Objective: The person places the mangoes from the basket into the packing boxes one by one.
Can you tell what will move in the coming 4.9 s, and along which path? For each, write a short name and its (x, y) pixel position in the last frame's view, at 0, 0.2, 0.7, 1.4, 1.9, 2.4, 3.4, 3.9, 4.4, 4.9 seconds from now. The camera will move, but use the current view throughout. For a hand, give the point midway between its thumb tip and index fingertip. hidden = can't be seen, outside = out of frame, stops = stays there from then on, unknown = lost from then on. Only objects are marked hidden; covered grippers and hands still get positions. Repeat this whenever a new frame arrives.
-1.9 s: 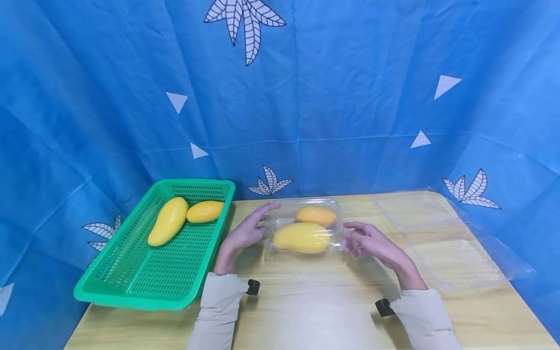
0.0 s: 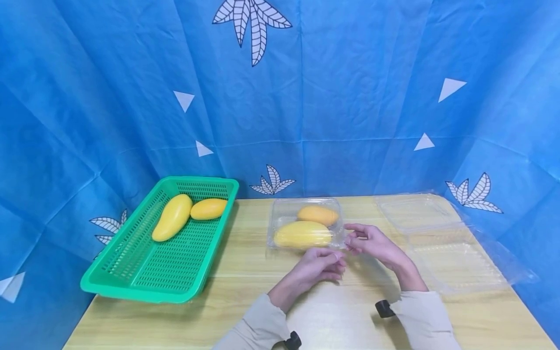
clear plastic box with two mangoes: (306, 227) (306, 223) (302, 220) (302, 218) (301, 217) (301, 217) (304, 217) stops
left hand: (341, 259) (336, 251) (331, 240) (332, 238) (332, 237) (333, 238) (334, 246) (325, 246) (294, 222) (266, 211)

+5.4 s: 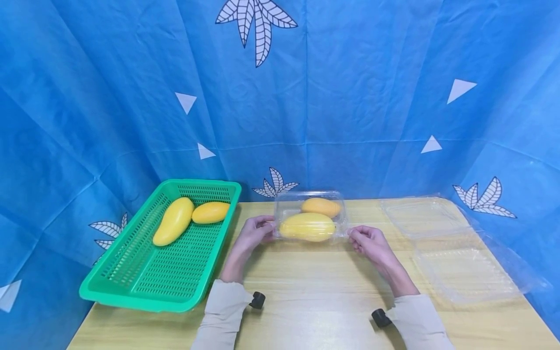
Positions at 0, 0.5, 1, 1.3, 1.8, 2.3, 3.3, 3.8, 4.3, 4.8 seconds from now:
right hand: (345, 233) (345, 233) (325, 253) (316, 251) (305, 250) (287, 247) (279, 239) stops

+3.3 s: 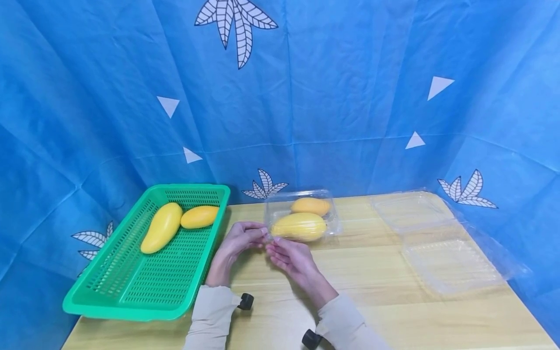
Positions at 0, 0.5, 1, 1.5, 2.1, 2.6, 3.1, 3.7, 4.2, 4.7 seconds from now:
right hand: (269, 240) (269, 241) (269, 240) (269, 240) (285, 249) (310, 247) (352, 221) (419, 206) (445, 205) (470, 219)

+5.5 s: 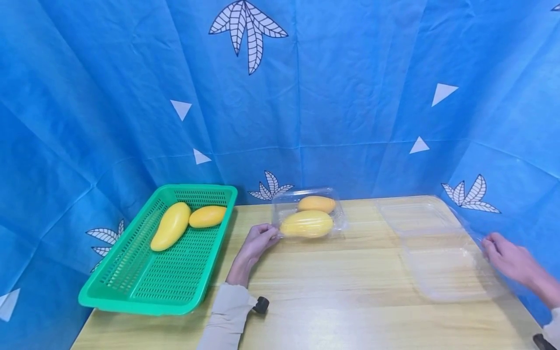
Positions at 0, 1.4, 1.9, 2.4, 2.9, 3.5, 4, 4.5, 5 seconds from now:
clear plastic box with two mangoes: (308, 214) (322, 211) (328, 208) (336, 207) (341, 207) (360, 206) (379, 206) (394, 206) (401, 205)
empty open clear plastic box: (436, 248) (437, 257) (439, 260) (443, 269) (451, 281) (453, 295) (450, 300) (445, 301) (439, 297)
left hand: (275, 235) (286, 233) (294, 227) (303, 226) (309, 224) (325, 223) (346, 224) (362, 223) (368, 223)
right hand: (483, 244) (489, 262) (493, 266) (499, 275) (512, 293) (516, 307) (514, 313) (511, 316) (504, 316)

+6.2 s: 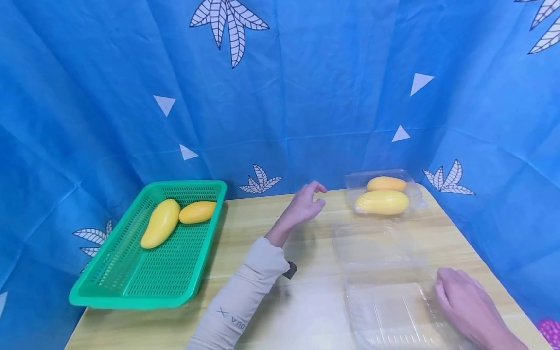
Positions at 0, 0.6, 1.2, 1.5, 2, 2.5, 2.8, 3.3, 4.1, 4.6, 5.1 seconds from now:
empty open clear plastic box: (385, 277) (365, 274) (345, 272) (332, 269) (321, 257) (315, 247) (313, 241) (311, 235) stops
left hand: (322, 197) (294, 186) (246, 172) (217, 165) (184, 170) (169, 188) (167, 193) (165, 201) (169, 215) (167, 216) (162, 202)
right hand: (441, 290) (418, 285) (393, 284) (380, 278) (365, 264) (356, 250) (351, 244) (348, 237) (345, 233) stops

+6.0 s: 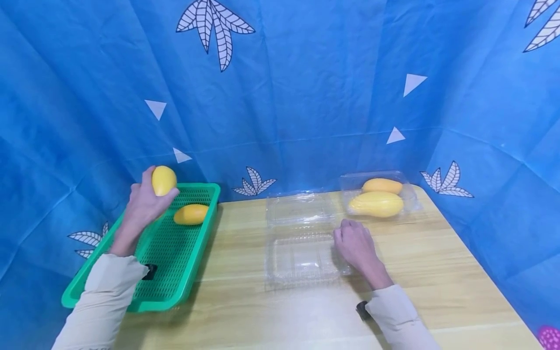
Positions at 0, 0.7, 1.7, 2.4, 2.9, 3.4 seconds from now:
large yellow mango: (159, 193) (191, 189) (221, 193) (251, 208) (278, 223) (281, 231)
left hand: (159, 177) (193, 173) (222, 181) (248, 192) (281, 214) (285, 221)

